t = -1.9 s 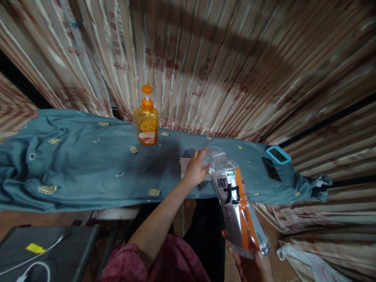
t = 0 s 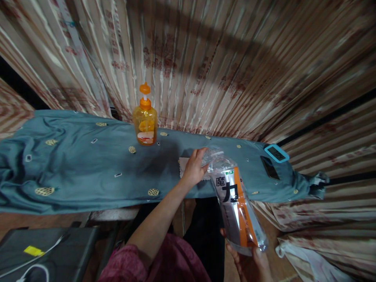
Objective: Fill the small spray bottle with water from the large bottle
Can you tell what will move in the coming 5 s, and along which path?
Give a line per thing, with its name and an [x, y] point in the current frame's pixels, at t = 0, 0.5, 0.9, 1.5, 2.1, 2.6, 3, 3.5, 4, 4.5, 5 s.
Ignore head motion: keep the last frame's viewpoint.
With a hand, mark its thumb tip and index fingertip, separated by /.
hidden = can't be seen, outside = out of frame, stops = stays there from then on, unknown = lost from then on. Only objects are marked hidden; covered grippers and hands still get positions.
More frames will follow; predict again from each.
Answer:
right hand: [251, 239]/[243, 224] [251, 239]/[242, 222] [253, 241]/[242, 224] [256, 242]/[242, 225] stops

